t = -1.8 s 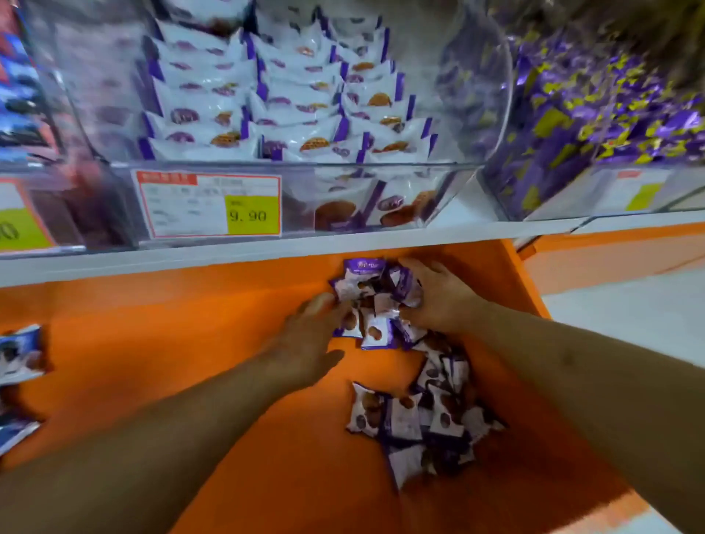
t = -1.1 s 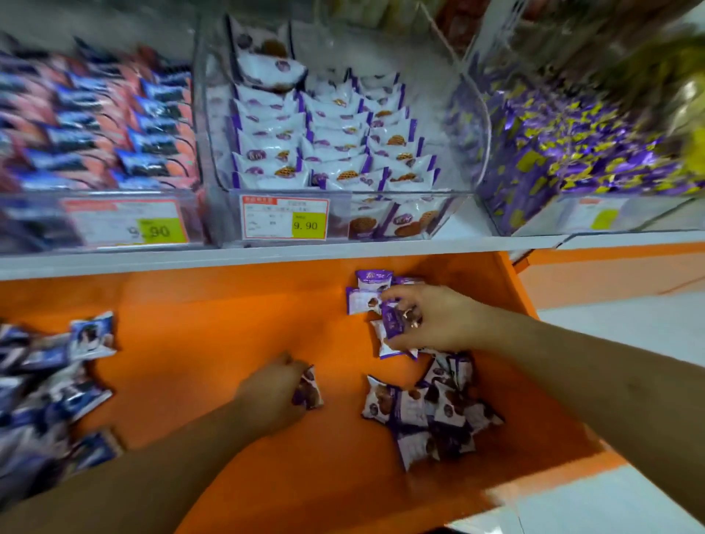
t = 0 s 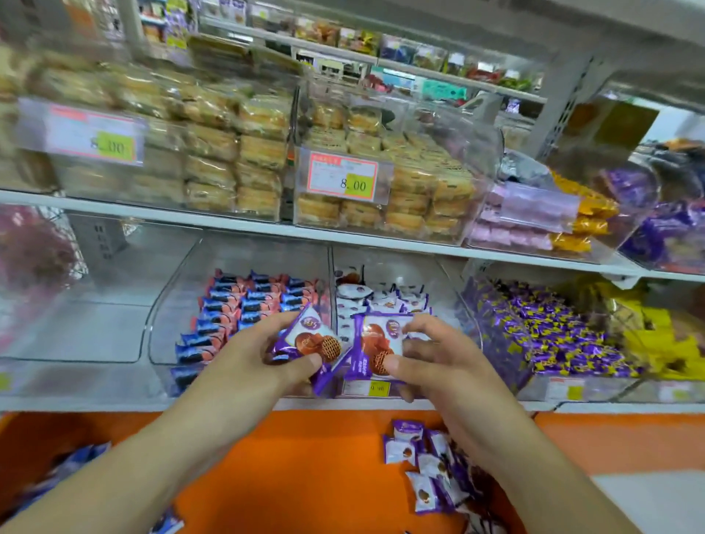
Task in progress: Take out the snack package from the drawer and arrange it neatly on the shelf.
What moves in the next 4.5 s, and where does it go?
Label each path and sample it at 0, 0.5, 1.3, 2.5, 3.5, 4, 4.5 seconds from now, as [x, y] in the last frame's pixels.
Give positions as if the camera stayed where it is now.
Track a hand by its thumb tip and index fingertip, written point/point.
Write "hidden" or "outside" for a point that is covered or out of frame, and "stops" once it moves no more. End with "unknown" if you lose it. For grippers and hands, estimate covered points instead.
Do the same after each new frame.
purple and white snack packet: [312, 344] [335, 352] [357, 316] [348, 278] [355, 286] [355, 286] hidden
purple and white snack packet: [380, 346] [356, 369] [381, 329] [351, 292] [355, 301] stops
purple and white snack packet: hidden hidden hidden hidden hidden [448, 445] [452, 470]
left hand: [321, 362]/[319, 323] [363, 379]/[360, 358] [372, 341]/[366, 303] [349, 346]/[353, 292] [359, 375]/[369, 318] [417, 476]/[422, 449] [412, 458]/[412, 431]
right hand: [387, 366]/[394, 329] [368, 376]/[362, 350] [372, 354]/[380, 319] [352, 292]/[350, 273] [392, 319]/[390, 294] [455, 476]/[449, 444] [449, 481]/[444, 461]

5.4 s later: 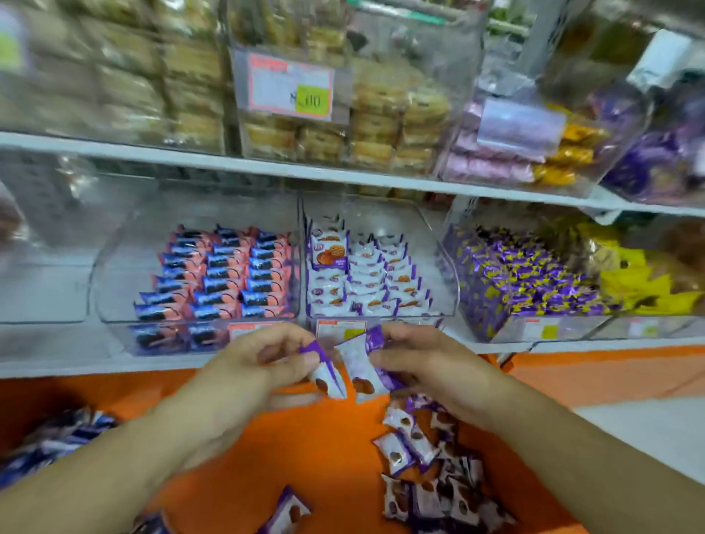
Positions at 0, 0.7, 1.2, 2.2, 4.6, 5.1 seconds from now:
purple and white snack packet: [324, 372] [294, 317] [286, 316] [306, 311] [326, 241] [332, 253]
purple and white snack packet: [367, 364] [337, 304] [334, 320] [337, 307] [330, 256] [330, 269]
left hand: [315, 365]/[315, 361] [300, 321]/[311, 295] [296, 318]/[298, 294] [309, 343]/[308, 316] unknown
right hand: [369, 362]/[368, 361] [310, 331]/[344, 288] [332, 321]/[338, 286] [331, 308]/[346, 317] [319, 273]/[319, 223] [347, 283]/[351, 245]

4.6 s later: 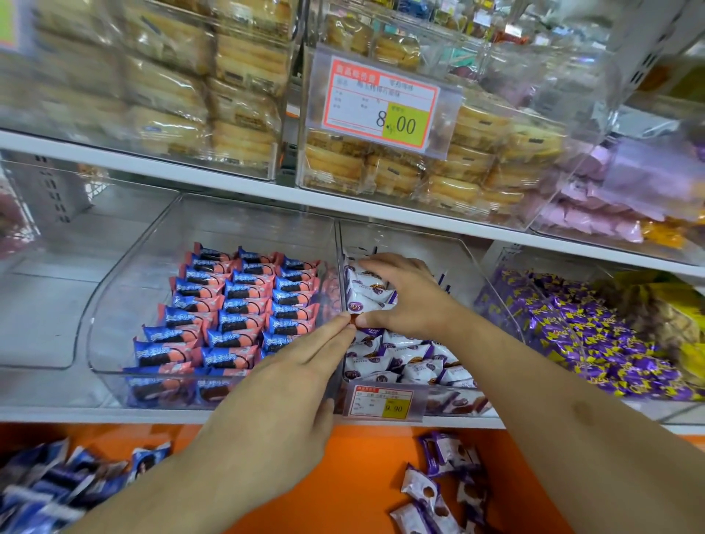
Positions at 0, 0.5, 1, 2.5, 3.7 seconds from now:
purple and white snack packet: [365, 280] [370, 295] [370, 295] hidden hidden
purple and white snack packet: [369, 299] [369, 316] stops
purple and white snack packet: outside outside outside [349, 447] [350, 410]
purple and white snack packet: [419, 484] [419, 484] [424, 493] [434, 426] [405, 419]
right hand: [355, 319]/[358, 257] [397, 344]/[403, 294] [437, 529]/[424, 482] [442, 442]/[449, 382] [410, 430]/[401, 389]

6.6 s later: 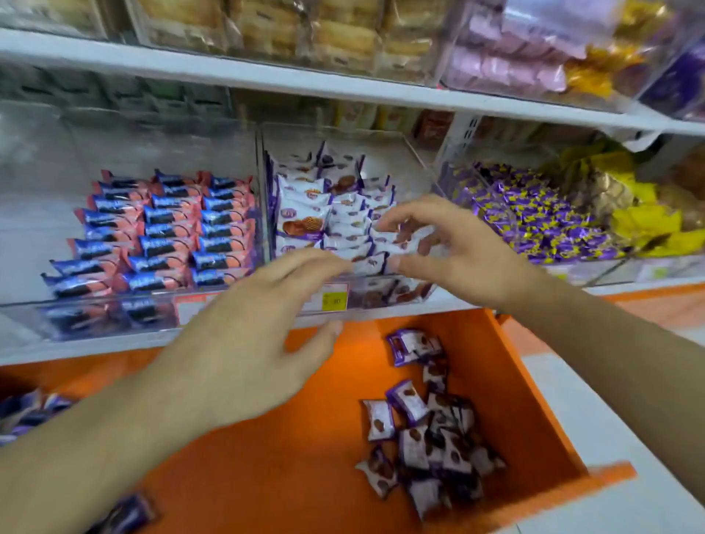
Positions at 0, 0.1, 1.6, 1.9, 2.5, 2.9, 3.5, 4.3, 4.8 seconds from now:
purple and white snack packet: [379, 420] [379, 420] hidden [228, 284] [236, 253] [268, 259] [247, 310] [322, 283] [376, 173]
purple and white snack packet: [410, 346] [410, 346] [386, 337] [324, 286] [347, 254] [324, 290] [325, 319] [333, 318] [377, 201]
right hand: [390, 259]/[382, 231] [410, 332]/[400, 309] [386, 352]/[372, 311] [313, 306]/[324, 270] [351, 256]/[358, 235] [330, 291]/[333, 261] [330, 317]/[325, 288] [324, 353]/[318, 262] [369, 209]/[371, 169]

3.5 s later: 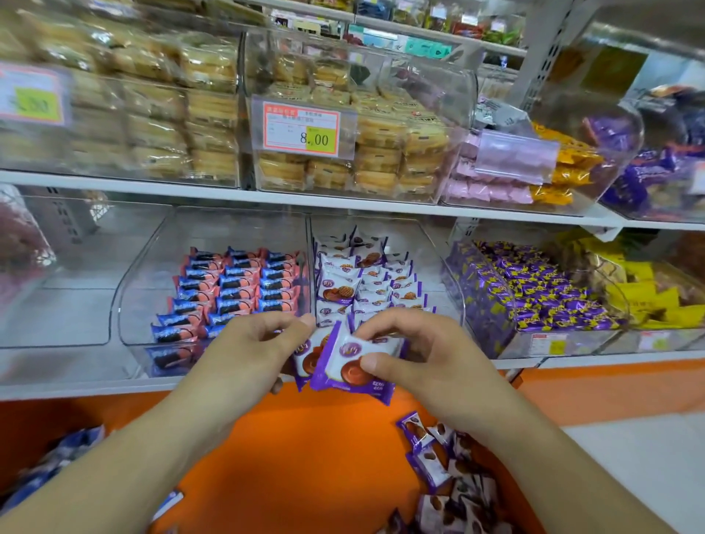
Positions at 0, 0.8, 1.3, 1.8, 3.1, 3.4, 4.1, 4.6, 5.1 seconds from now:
purple and white snack packet: [311, 352] [360, 334] [395, 256] hidden hidden hidden hidden [372, 259] hidden
purple and white snack packet: [358, 363] [364, 364] [397, 276] hidden hidden hidden hidden [377, 271] [377, 271]
left hand: [312, 313]/[321, 333] [359, 384]/[361, 332] [328, 307]/[324, 251] unknown
right hand: [363, 361]/[360, 340] [358, 387]/[355, 323] [390, 283]/[392, 254] unknown

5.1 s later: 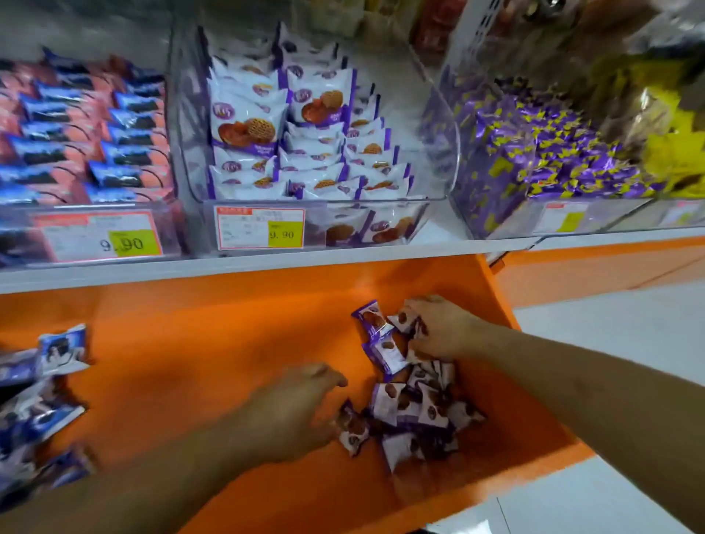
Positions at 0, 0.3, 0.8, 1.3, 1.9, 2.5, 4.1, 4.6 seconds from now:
purple and white snack packet: [351, 427] [350, 425] [298, 398] [10, 368] outside outside [304, 67] [310, 45]
purple and white snack packet: [404, 320] [401, 320] [383, 317] [319, 205] [180, 172] [200, 182] [311, 116] [308, 87]
left hand: [340, 420]/[349, 377] [354, 440]/[359, 406] [298, 410]/[295, 390] [201, 338]/[171, 283] [47, 183]/[76, 156] [147, 201]/[179, 144] [188, 174]/[153, 19] unknown
right hand: [407, 342]/[401, 299] [395, 339]/[394, 311] [392, 331]/[377, 306] [343, 201]/[328, 169] [135, 184]/[191, 130] [191, 190]/[224, 136] [321, 122]/[324, 72] [382, 235]/[372, 176]

